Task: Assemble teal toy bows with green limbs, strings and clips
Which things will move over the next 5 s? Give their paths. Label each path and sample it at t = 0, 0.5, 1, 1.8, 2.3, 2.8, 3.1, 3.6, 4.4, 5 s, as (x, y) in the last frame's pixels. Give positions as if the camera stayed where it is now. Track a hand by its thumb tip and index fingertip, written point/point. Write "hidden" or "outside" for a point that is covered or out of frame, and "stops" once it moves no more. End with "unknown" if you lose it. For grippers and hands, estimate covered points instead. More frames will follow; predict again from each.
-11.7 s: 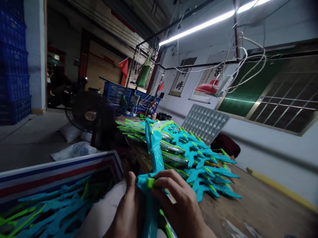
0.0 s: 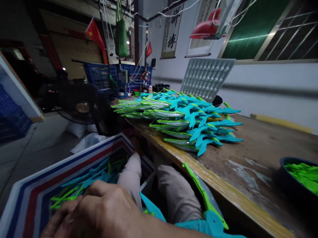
teal toy bow with green limbs: hidden (144, 217) (102, 212) (113, 210) (120, 202) (124, 197) (127, 198) (129, 195) (129, 194) (133, 197)
white bow string: hidden hidden (112, 196) (124, 190) (129, 180) (133, 182) (136, 183) (137, 182) (135, 182) (138, 181)

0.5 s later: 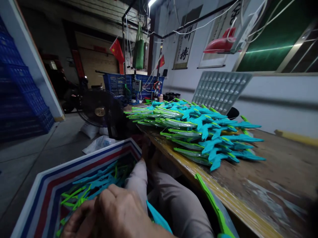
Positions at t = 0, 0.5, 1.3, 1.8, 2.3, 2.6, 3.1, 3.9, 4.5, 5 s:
teal toy bow with green limbs: (157, 221) (122, 207) (131, 207) (136, 202) (139, 198) (142, 200) (143, 197) (144, 196) (146, 200) (146, 198)
white bow string: hidden (130, 194) (141, 191) (144, 183) (148, 186) (150, 187) (151, 186) (150, 186) (152, 185) (150, 183)
right hand: (98, 219)/(98, 214) (126, 194)/(133, 198) (142, 185)/(145, 192) (144, 181)/(148, 188) (150, 177)/(152, 185) (149, 174)/(152, 182) (150, 171)/(153, 178) (153, 176)/(149, 176) (154, 171)/(154, 179) (155, 173)/(152, 179)

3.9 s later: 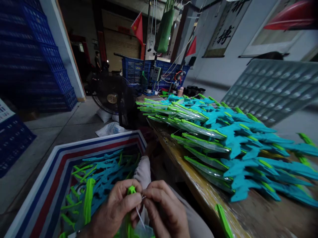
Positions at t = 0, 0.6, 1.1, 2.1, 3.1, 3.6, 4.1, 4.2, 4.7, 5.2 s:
teal toy bow with green limbs: (129, 226) (133, 229) (132, 229) (133, 225) (133, 216) (135, 217) (134, 211) (134, 211) (135, 203) (135, 204)
white bow string: (140, 215) (144, 211) (142, 209) (146, 207) (146, 201) (150, 205) (147, 197) (146, 189) (145, 182) (146, 191)
left hand: (142, 194)/(140, 202) (145, 196)/(140, 201) (144, 192)/(140, 202) (146, 191)/(144, 199) (144, 185)/(143, 191) (146, 184)/(146, 193) (141, 181)/(142, 189) (143, 182)/(143, 189) (143, 183)/(143, 186) (144, 180)/(143, 189)
right hand: (148, 200)/(140, 202) (150, 193)/(149, 204) (151, 198)/(145, 205) (147, 199)/(149, 202) (155, 173)/(155, 181) (152, 188)/(149, 194) (152, 176)/(152, 183) (151, 187)/(149, 193) (148, 182)/(146, 179) (149, 186)/(147, 192)

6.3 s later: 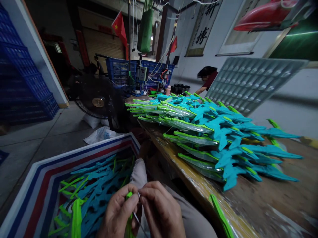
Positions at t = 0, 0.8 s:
white bow string: (137, 217) (144, 203)
left hand: (139, 192)/(138, 204) (141, 198)/(140, 201)
right hand: (146, 198)/(138, 198) (152, 200)/(148, 205)

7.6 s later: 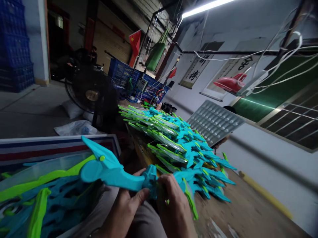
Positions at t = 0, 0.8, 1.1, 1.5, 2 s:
teal toy bow with green limbs: (139, 182) (135, 189) (135, 191) (137, 194) (138, 196)
small green clip: (155, 185) (146, 197) (147, 200) (148, 199) (148, 204)
right hand: (160, 188)/(157, 187) (152, 195)/(149, 192) (152, 196)/(147, 191) (156, 199)/(153, 198) (157, 204)/(152, 201)

